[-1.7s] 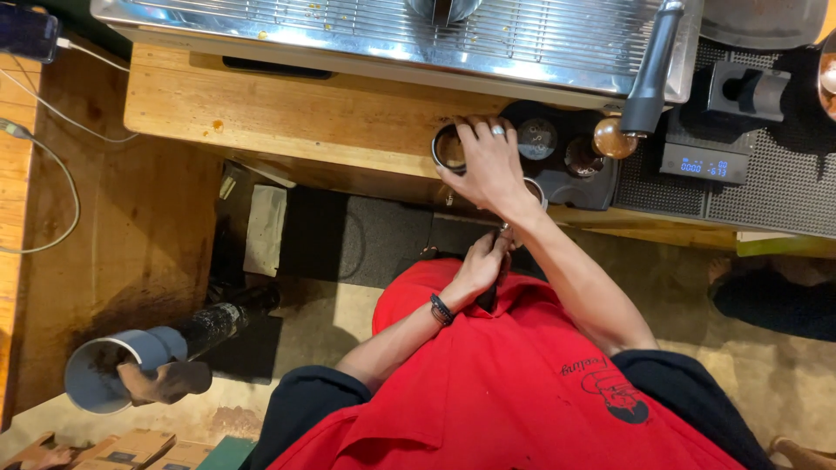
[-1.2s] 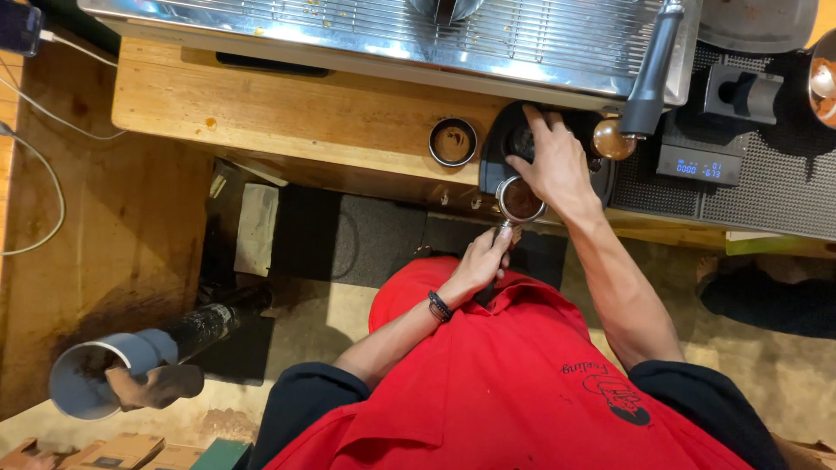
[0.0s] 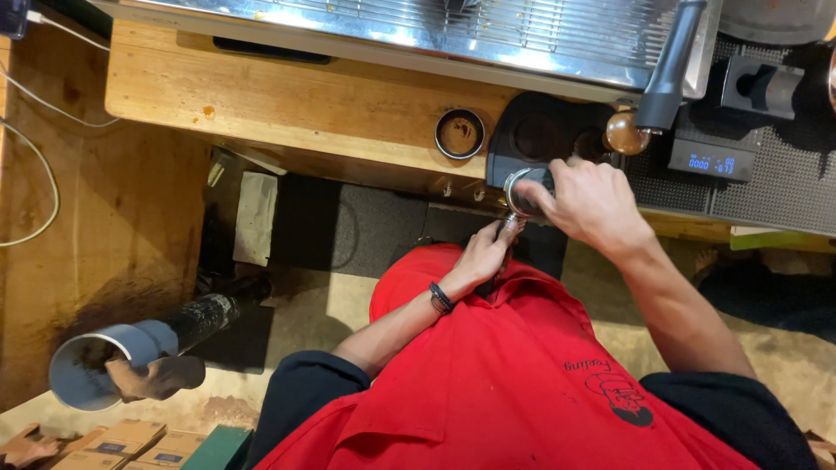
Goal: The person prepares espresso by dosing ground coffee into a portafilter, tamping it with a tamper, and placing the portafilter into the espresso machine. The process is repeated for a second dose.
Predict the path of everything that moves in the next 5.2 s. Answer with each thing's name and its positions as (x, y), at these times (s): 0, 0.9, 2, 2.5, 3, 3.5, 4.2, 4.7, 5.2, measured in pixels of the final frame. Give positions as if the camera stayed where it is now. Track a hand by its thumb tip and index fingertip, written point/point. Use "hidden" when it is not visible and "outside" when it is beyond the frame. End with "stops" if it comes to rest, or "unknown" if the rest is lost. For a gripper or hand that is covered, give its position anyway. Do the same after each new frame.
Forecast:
round black coffee distributor: (529, 192) (531, 191) (531, 191) (537, 130) (545, 130) stops
wooden-handled tamper: (618, 137) (618, 137) (618, 137) (618, 137) (618, 137) (619, 136) (577, 190) (551, 190) (531, 184)
right hand: (521, 185)/(561, 181) (523, 185)/(561, 181) (539, 223)/(522, 177) (535, 156)/(536, 113) (598, 165)/(598, 149) (591, 144)/(626, 124) (550, 190)/(584, 167) (526, 200)/(557, 156) (497, 175)/(497, 146)

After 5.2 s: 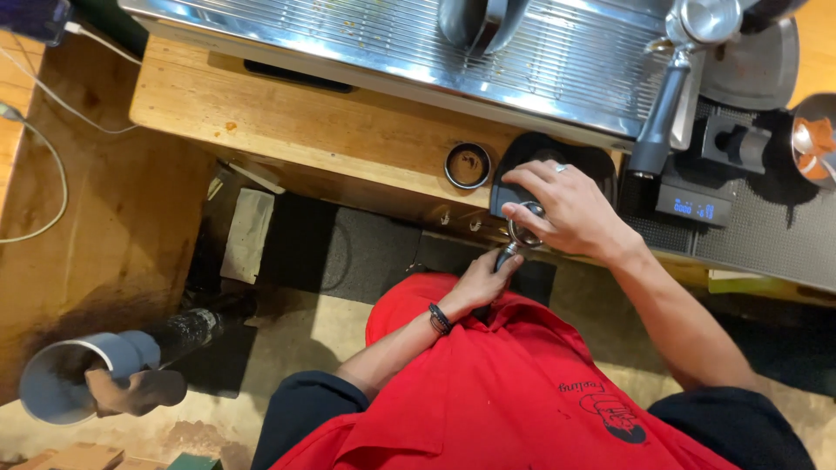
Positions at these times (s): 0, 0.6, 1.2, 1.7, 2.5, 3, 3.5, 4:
black-handled portafilter: (513, 244) (505, 247) (501, 246) (512, 246) (518, 247) (533, 256) (546, 265) (514, 286)
wooden-handled tamper: (536, 217) (520, 218) (519, 225) (535, 212) (616, 197) (611, 185) stops
left hand: (521, 249)/(511, 266) (511, 253)/(505, 262) (507, 252)/(500, 259) (519, 250)/(510, 264) (525, 259)/(519, 278) (542, 266)/(544, 278) (511, 262)/(499, 278) (557, 246)/(533, 235)
right hand: (505, 206)/(505, 180) (493, 235)/(498, 219) (498, 236)/(510, 232) (513, 175)/(520, 184) (604, 197)/(636, 184) (548, 282)/(542, 287) (540, 298)/(540, 297) (512, 310)/(513, 310)

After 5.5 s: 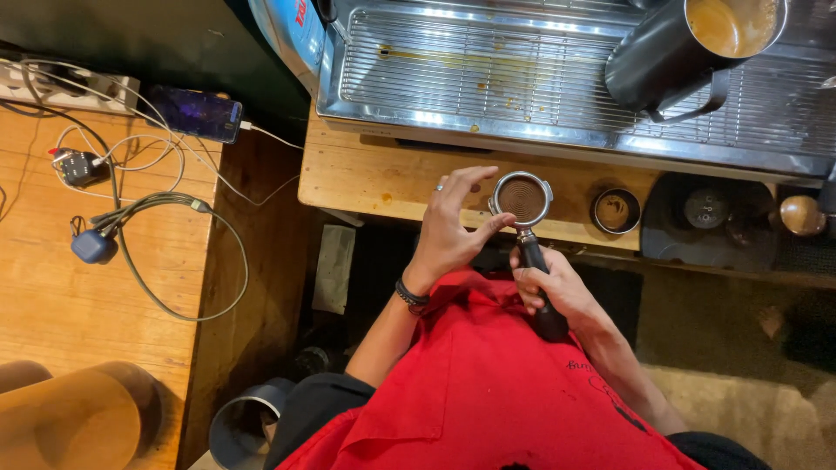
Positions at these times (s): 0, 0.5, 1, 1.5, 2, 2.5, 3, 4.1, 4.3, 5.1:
black-handled portafilter: (525, 232) (518, 238) (558, 234) (582, 246) (595, 224) (558, 60) outside outside outside (544, 13)
left hand: (515, 219)/(497, 167) (544, 241)/(544, 180) (500, 218)/(502, 176) (556, 204)/(541, 189) (545, 231)/(549, 220) (483, 164)/(488, 139) (458, 161)/(464, 143) (505, 196)/(504, 183) (532, 223)/(533, 204) (569, 127)/(578, 112)
right hand: (512, 272)/(507, 263) (504, 276)/(517, 290) (553, 274)/(549, 270) (586, 287)/(581, 285) (602, 269)/(589, 265) (530, 103)/(517, 79) outside (549, 4)/(477, 34) (561, 3)/(487, 40) (557, 134)/(547, 120)

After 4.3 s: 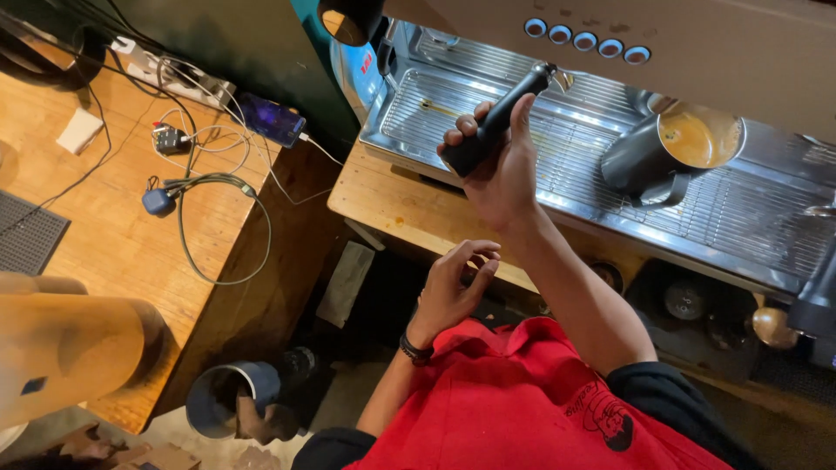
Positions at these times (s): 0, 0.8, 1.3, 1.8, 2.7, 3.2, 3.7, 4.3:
second black-handled portafilter: (826, 274) (826, 274) (826, 274) (826, 274) (826, 274) (826, 274) (826, 274) outside
dark metal pitcher with espresso: (666, 154) (666, 154) (666, 154) (666, 154) (576, 138) (523, 122) (531, 121) (531, 121)
left hand: (496, 263)/(501, 248) (523, 187)/(529, 177) (568, 113)/(567, 88) (583, 231)/(591, 215) (481, 218)/(474, 219) (458, 209)/(459, 201) (537, 255)/(534, 252) (611, 314)/(624, 282)
right hand: (536, 98)/(481, 112) (531, 196)/(527, 183) (571, 220)/(569, 212) (631, 219)/(663, 207) (593, 181)/(561, 197) (541, 158)/(525, 161) (612, 261)/(621, 256) (818, 297)/outside

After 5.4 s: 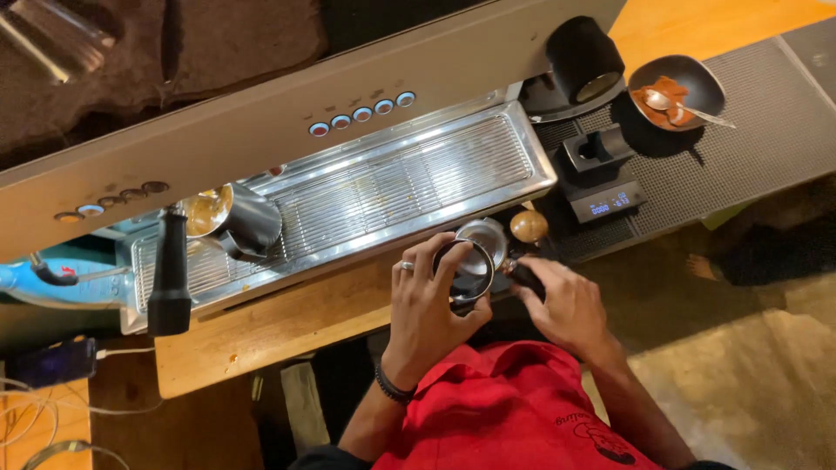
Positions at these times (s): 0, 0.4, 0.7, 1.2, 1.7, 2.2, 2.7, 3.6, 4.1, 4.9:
second black-handled portafilter: (508, 266) (503, 325) (506, 330) (607, 235) (658, 124) (620, 134) (626, 137) (638, 133) stops
black metal dosing ring: (462, 272) (477, 303) (481, 307) (578, 210) (624, 110) (592, 142) (597, 140) (610, 134) (609, 135) (603, 127)
left hand: (479, 299)/(470, 244) (492, 328)/(484, 280) (491, 337)/(485, 281) (540, 271)/(528, 236) (645, 210)/(636, 192) (658, 224)/(652, 207) (668, 223)/(660, 209) (652, 194)/(647, 181) (655, 195)/(648, 180) (644, 194)/(637, 179)
right hand: (520, 293)/(519, 263) (506, 341)/(514, 319) (510, 345)/(513, 328) (605, 251)/(617, 226) (667, 137)/(678, 114) (635, 143)/(636, 128) (653, 129)/(653, 124) (673, 117)/(673, 115) (665, 115)/(663, 109) (662, 137)/(655, 139)

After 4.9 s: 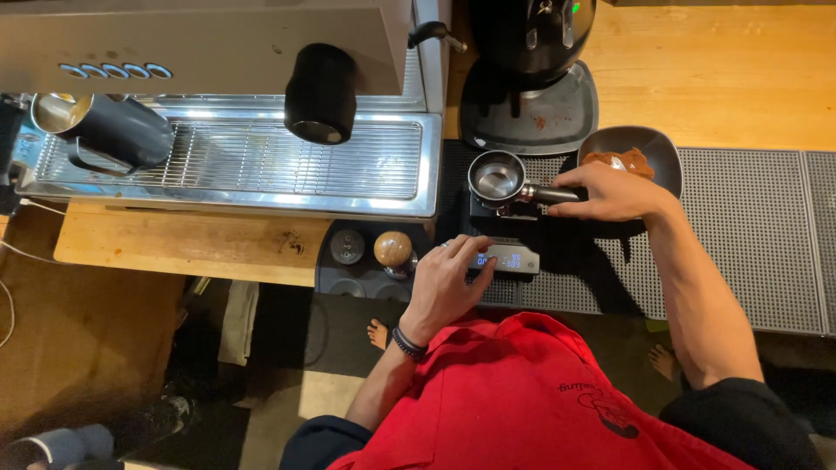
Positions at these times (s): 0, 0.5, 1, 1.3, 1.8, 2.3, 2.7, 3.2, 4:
second black-handled portafilter: (529, 192) (548, 64) (545, 47) (546, 36) (545, 42) (492, 59) (492, 59) hidden hidden
black metal dosing ring: (496, 175) (550, 11) outside outside outside (500, 6) hidden hidden hidden
left hand: (494, 261)/(492, 243) (485, 252)/(482, 236) (496, 221)/(491, 198) (503, 201)/(498, 177) (488, 230)/(482, 206) (390, 269)/(379, 251) (271, 300)/(262, 282) (224, 303)/(216, 285) (175, 275)/(174, 264)
right hand: (554, 211)/(551, 209) (543, 119)/(563, 69) (523, 91)/(547, 47) (533, 76)/(559, 42) (526, 85)/(556, 43) (480, 153)/(521, 117) (332, 251)/(341, 222) (260, 283)/(256, 261) (217, 270)/(212, 261)

